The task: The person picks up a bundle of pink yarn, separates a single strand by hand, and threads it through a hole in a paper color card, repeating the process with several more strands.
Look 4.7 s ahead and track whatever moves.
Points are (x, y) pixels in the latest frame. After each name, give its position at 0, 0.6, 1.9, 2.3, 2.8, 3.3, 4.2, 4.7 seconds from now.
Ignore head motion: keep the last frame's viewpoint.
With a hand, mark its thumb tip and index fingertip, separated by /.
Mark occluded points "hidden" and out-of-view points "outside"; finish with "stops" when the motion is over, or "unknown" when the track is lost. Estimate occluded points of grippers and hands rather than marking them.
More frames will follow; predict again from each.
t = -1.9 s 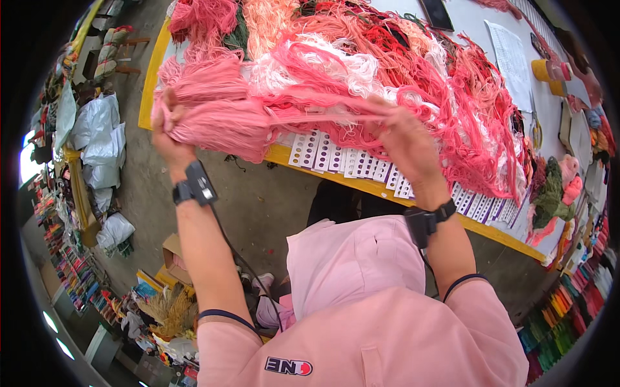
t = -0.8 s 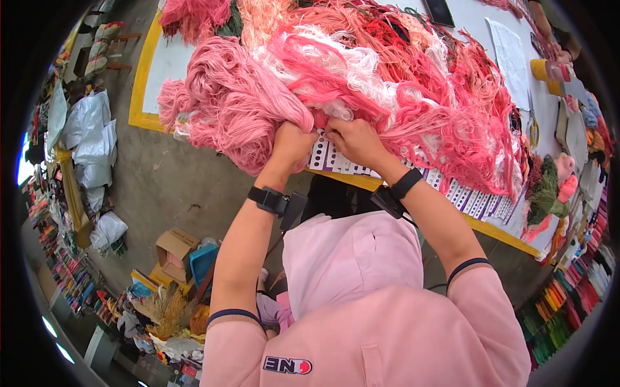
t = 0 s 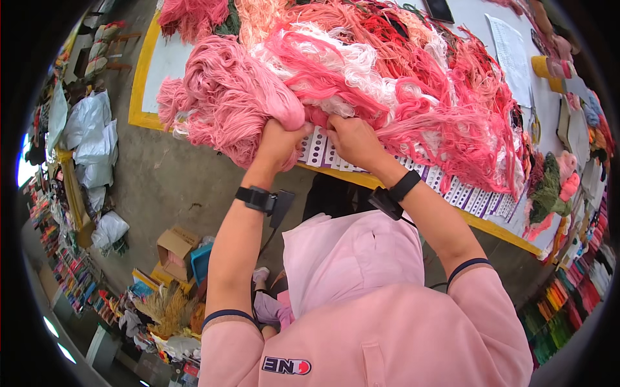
large light pink yarn bundle: (231, 100) (233, 88) (239, 109) (237, 107) (240, 110) (240, 110) (239, 110) (242, 94)
left hand: (310, 127)/(308, 124) (276, 85)/(282, 77) (329, 149)/(315, 147) (324, 153)/(313, 145) (328, 151)/(315, 149) (331, 154)/(325, 150) (328, 153)/(325, 153) (303, 84)/(327, 78)
right hand: (329, 131)/(335, 128) (340, 131)/(339, 138) (360, 106)/(367, 104) (348, 147)/(340, 141) (363, 128)/(354, 121) (368, 107)/(357, 83) (358, 142)/(350, 137) (360, 113)/(355, 111)

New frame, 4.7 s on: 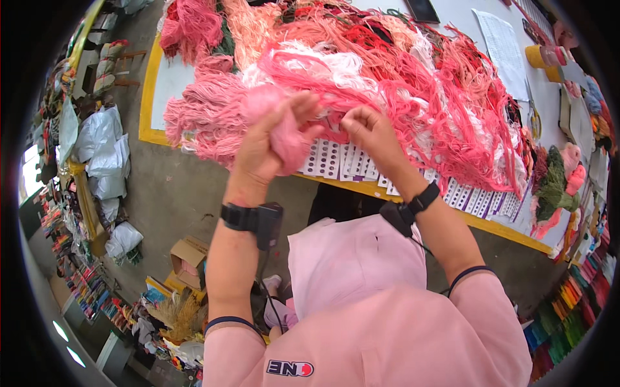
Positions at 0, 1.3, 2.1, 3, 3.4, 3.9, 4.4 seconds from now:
large light pink yarn bundle: (232, 116) (242, 120) (242, 123) (241, 121) (240, 121) (231, 120) (174, 124)
pink yarn strand: hidden (324, 132) (323, 140) (324, 134) (325, 136) (314, 134) (469, 109)
left hand: (286, 103)/(310, 94) (320, 139)/(322, 115) (315, 140)/(318, 119) (316, 151)/(317, 119) (317, 151)/(315, 119) (188, 125)/(201, 94) (88, 135)/(80, 121)
right hand: (345, 124)/(341, 122) (338, 135)/(333, 142) (322, 157)/(321, 154) (335, 146)/(331, 146) (326, 149)/(327, 153) (340, 150)/(338, 151) (531, 136)/(528, 137)

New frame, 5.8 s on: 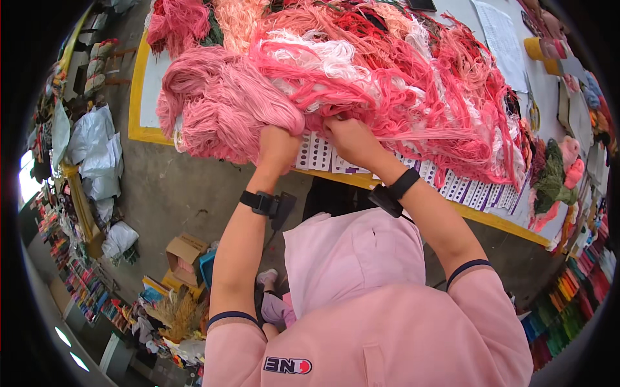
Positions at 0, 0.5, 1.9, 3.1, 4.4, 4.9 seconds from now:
left hand: (305, 136)/(300, 132) (307, 137)/(310, 138) (292, 116)/(313, 111) (308, 140)/(310, 116) (272, 135)/(281, 119) (309, 140)/(309, 120)
right hand: (327, 133)/(331, 130) (326, 137)/(332, 135) (309, 140)/(308, 143) (329, 142)/(327, 146) (335, 144)/(335, 146) (319, 143)/(317, 137)

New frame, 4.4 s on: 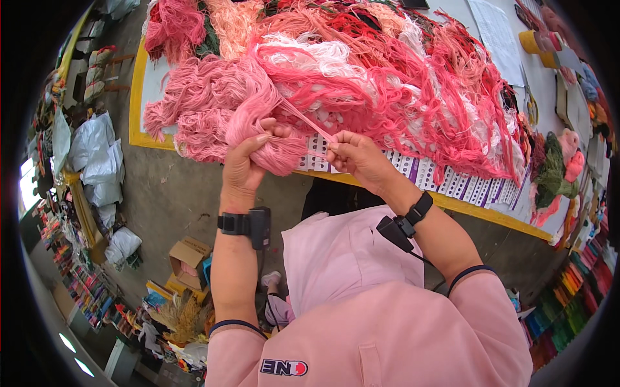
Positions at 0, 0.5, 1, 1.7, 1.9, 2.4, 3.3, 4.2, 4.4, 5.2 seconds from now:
large light pink yarn bundle: (223, 109) (228, 111) (223, 111) (199, 116) (231, 115) (229, 118) (232, 117) (185, 108) (221, 119) (240, 118)
pink yarn strand: (310, 123) (315, 125) (312, 114) (480, 142) (326, 126) (321, 126) (321, 136) (290, 122) hidden hidden
left hand: (269, 138)/(278, 122) (305, 142)/(305, 122) (284, 147)/(287, 125) (222, 105)/(223, 107) (308, 139)/(309, 136) (321, 141)/(320, 134) (312, 138)/(315, 136) (133, 95)/(136, 93) (278, 106)/(298, 105) (314, 139)/(317, 119)
right hand: (332, 145)/(332, 147) (315, 145)/(313, 138) (334, 132)/(331, 137) (452, 141)/(449, 128) (335, 142)/(338, 139) (330, 138)/(332, 135) (331, 144)/(335, 142) (333, 139)/(334, 138) (344, 120)/(340, 118) (339, 140)/(335, 146)

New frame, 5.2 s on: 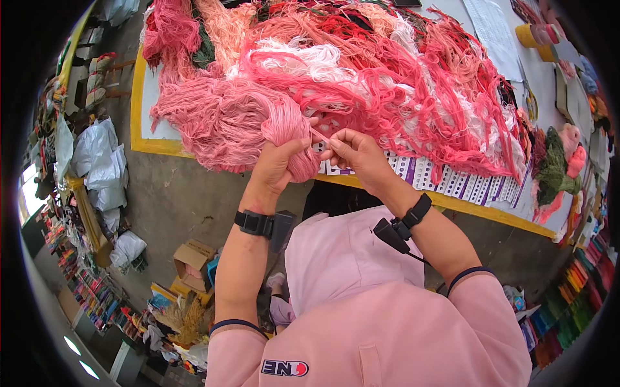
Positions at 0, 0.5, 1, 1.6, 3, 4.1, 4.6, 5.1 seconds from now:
large light pink yarn bundle: (235, 123) (234, 123) (233, 123) (233, 123) (171, 138) (232, 123) (235, 121) (189, 127)
pink yarn strand: (321, 137) (318, 140) (318, 138) (319, 133) (409, 134) (331, 132) (326, 141) (290, 134)
left hand: (308, 141)/(311, 121) (306, 145)/(310, 124) (308, 146)/(311, 124) (307, 151)/(308, 125) (88, 154)/(84, 145) (323, 143)/(316, 142) (319, 144)/(321, 143) (148, 112)/(149, 107)
right hand: (333, 141)/(329, 148) (333, 138)/(329, 145) (318, 150)/(318, 153) (329, 143)/(329, 146) (567, 183)/(567, 185) (338, 140)/(339, 136) (337, 146)/(342, 144) (334, 141)/(337, 145)

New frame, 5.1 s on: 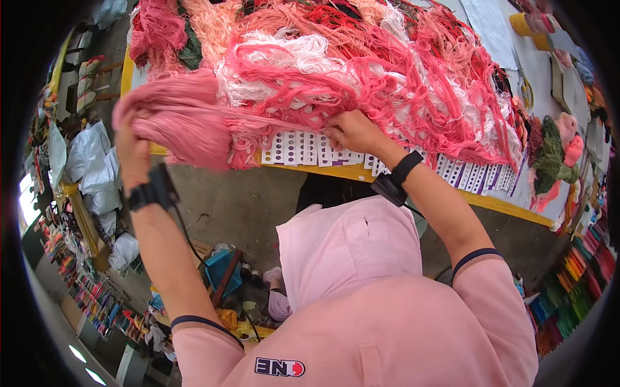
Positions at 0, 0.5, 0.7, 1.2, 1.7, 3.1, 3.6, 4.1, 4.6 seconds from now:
large light pink yarn bundle: (184, 118) (231, 113) (234, 109) (233, 109) (234, 109) (233, 108) (231, 108) (228, 109) (195, 117)
pink yarn strand: hidden hidden hidden (320, 125) (320, 127) (321, 124) (320, 127) (321, 126) (347, 99)
left hand: (143, 104)/(144, 99) (301, 115)/(319, 112) (300, 116)/(320, 114) (295, 115)/(317, 115) (295, 115)/(316, 113) (313, 139)/(316, 125) (314, 140)/(311, 114) (311, 145)/(310, 119) (122, 119)/(128, 99)
right hand: (331, 131)/(334, 135) (332, 115)/(330, 118) (316, 140)/(317, 142) (325, 139)/(325, 141) (320, 142)/(321, 144) (332, 135)/(328, 142) (321, 145)/(323, 148) (328, 135)/(327, 142) (450, 112)/(436, 102)

